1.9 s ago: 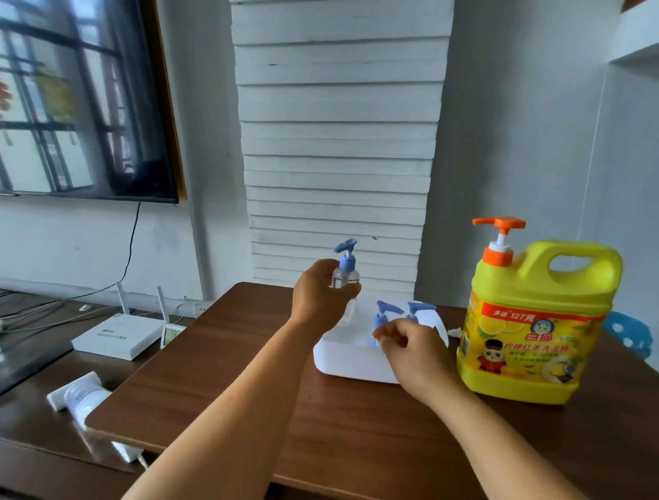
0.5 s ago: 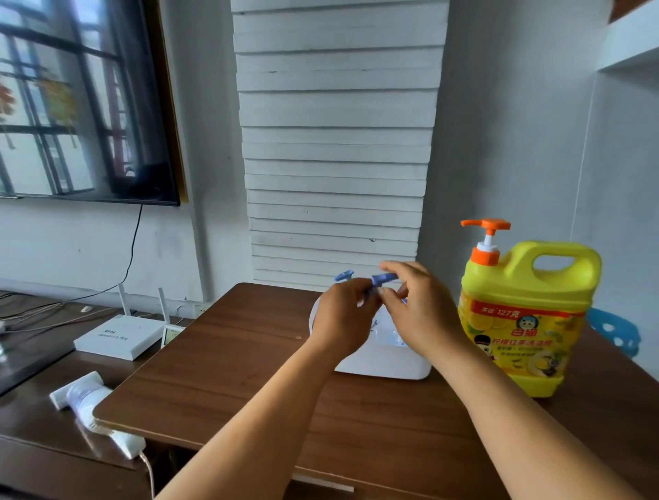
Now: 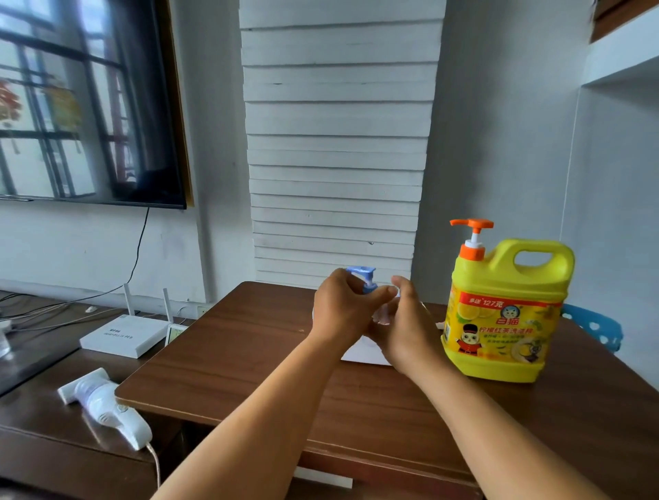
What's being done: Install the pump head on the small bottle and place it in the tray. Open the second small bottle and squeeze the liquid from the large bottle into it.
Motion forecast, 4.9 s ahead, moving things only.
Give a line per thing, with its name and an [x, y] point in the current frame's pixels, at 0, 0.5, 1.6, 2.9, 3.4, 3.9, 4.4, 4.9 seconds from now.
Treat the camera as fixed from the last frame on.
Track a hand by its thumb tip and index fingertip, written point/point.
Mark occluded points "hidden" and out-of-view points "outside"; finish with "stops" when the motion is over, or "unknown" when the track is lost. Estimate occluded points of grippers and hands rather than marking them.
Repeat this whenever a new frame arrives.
small clear bottle: [382, 311] [382, 321] [428, 318] [437, 244] [441, 236] stops
blue pump head: [368, 285] [381, 293] [387, 388] [386, 375] stops
left hand: [395, 286]/[368, 291] [387, 297]/[371, 282] [385, 377]/[382, 374] [442, 251]/[437, 232] [441, 241]/[443, 219] [444, 237]/[446, 226] [443, 241]/[446, 236] [443, 243]/[443, 235]
right hand: [359, 316]/[380, 280] [362, 328]/[399, 291] [412, 320]/[433, 303] [478, 208]/[473, 204] [472, 215]/[466, 226] [470, 217]/[468, 227] stops

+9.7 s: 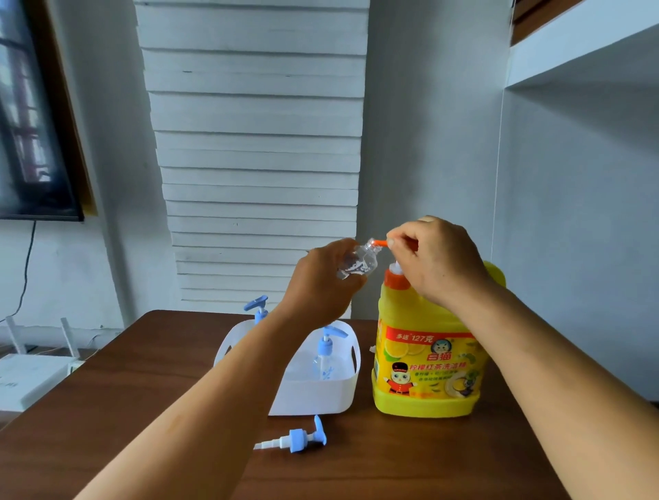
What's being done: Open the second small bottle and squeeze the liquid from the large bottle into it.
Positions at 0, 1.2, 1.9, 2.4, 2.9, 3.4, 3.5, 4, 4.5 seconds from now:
small clear bottle: [358, 261] [359, 263] [359, 264] [359, 263] [359, 263] [359, 269] [360, 262] [359, 268] [358, 274]
left hand: [365, 269]/[367, 251] [366, 270]/[366, 248] [366, 275]/[367, 254] [366, 272]/[367, 250] [366, 273]/[367, 251] [365, 279]/[365, 251] [366, 273]/[366, 246] [365, 281]/[368, 257] [363, 288]/[367, 265]
right hand: [396, 230]/[392, 243] [393, 231]/[391, 232] [392, 235]/[391, 235] [395, 232]/[391, 236] [395, 230]/[391, 233] [393, 235]/[392, 235] [395, 230]/[391, 231] [393, 235]/[390, 234] [393, 244]/[391, 240]

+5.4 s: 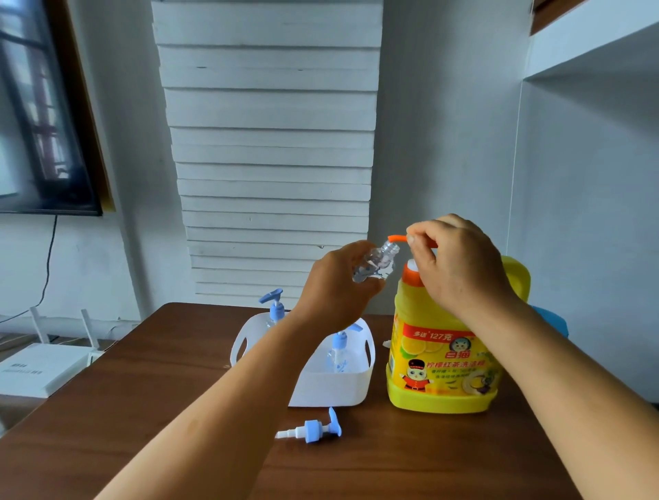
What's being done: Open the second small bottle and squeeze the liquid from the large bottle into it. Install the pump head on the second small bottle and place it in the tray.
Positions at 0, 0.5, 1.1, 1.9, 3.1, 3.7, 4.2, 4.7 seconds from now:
small clear bottle: [376, 263] [370, 256] [374, 258] [378, 262] [302, 323] [255, 426] [254, 428] [260, 436]
blue pump head: [314, 430] [314, 430] [314, 430] [314, 430] [314, 430] [307, 434] [304, 424] [295, 396]
left hand: [383, 277]/[384, 257] [378, 267]/[378, 245] [378, 270]/[380, 248] [390, 274]/[381, 250] [320, 336]/[310, 311] [274, 433]/[256, 388] [272, 433]/[252, 387] [274, 438]/[253, 381]
right hand: [414, 228]/[411, 226] [413, 226]/[409, 225] [410, 228]/[407, 228] [411, 227]/[408, 225] [325, 298]/[319, 278] [317, 427]/[307, 398] [297, 425]/[303, 409] [293, 403]/[291, 383]

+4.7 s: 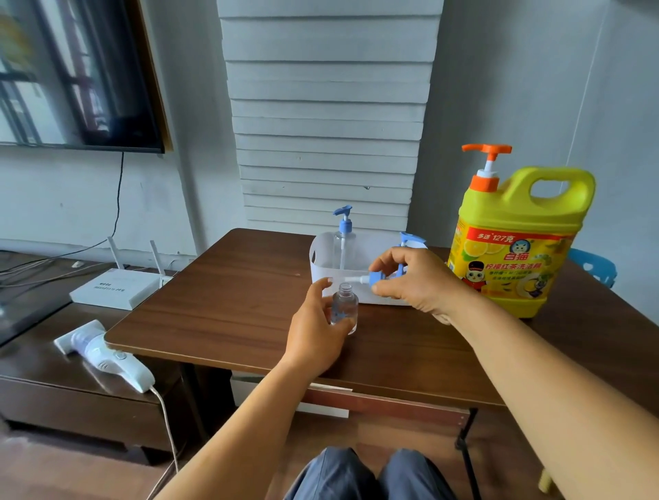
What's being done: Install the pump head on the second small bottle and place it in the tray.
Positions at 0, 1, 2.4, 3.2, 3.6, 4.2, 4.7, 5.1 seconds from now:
small clear bottle: [345, 309] [344, 310] [345, 311] [346, 312] [345, 312] [365, 237] [367, 265] [366, 264]
blue pump head: [376, 278] [356, 236] [347, 278] [345, 283] [346, 281] [367, 210] [370, 245] [368, 244]
small clear bottle: [399, 267] [399, 267] [399, 267] [399, 267] [399, 267] [398, 266] [397, 266] [401, 247]
blue pump head: [406, 245] [406, 245] [406, 245] [406, 245] [406, 245] [406, 245] [401, 248] [408, 229]
left hand: [352, 317]/[331, 275] [335, 268]/[338, 266] [356, 303]/[349, 284] [359, 305]/[349, 284] [354, 304]/[348, 288] [378, 228]/[367, 211] [368, 256]/[364, 251] [366, 247]/[369, 237]
right hand: [370, 288]/[369, 273] [351, 237]/[350, 229] [334, 284]/[342, 279] [340, 284]/[342, 277] [330, 281]/[348, 279] [391, 236]/[394, 217] [410, 239]/[398, 219] [422, 221]/[407, 210]

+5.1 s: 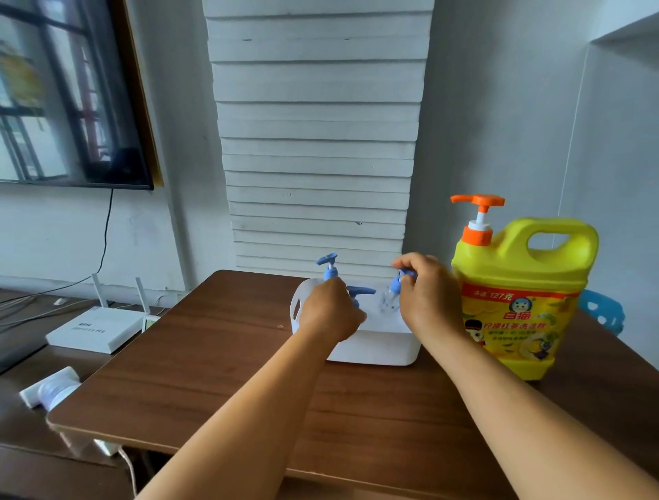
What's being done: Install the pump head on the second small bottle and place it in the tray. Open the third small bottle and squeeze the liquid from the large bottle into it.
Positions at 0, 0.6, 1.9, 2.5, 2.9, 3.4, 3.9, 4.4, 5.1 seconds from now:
small clear bottle: [390, 301] [395, 290] [401, 328] [405, 358] [439, 311] [422, 324] [429, 256] [435, 222] [439, 217]
blue pump head: [397, 282] [379, 243] [394, 291] [378, 264] [391, 357] [385, 382] stops
left hand: [352, 302]/[356, 288] [396, 251]/[398, 250] [412, 292]/[388, 289] [390, 266]/[390, 272] [381, 354]/[383, 363] [395, 361]/[393, 344] [444, 264]/[434, 260] [446, 225]/[442, 216] [450, 220]/[444, 205]
right hand: [413, 274]/[396, 261] [407, 258]/[412, 219] [375, 336]/[406, 323] [388, 359]/[414, 350] [430, 317]/[451, 296] [409, 334]/[426, 301] [446, 238]/[439, 239] [483, 184]/[472, 200] [470, 197]/[473, 209]

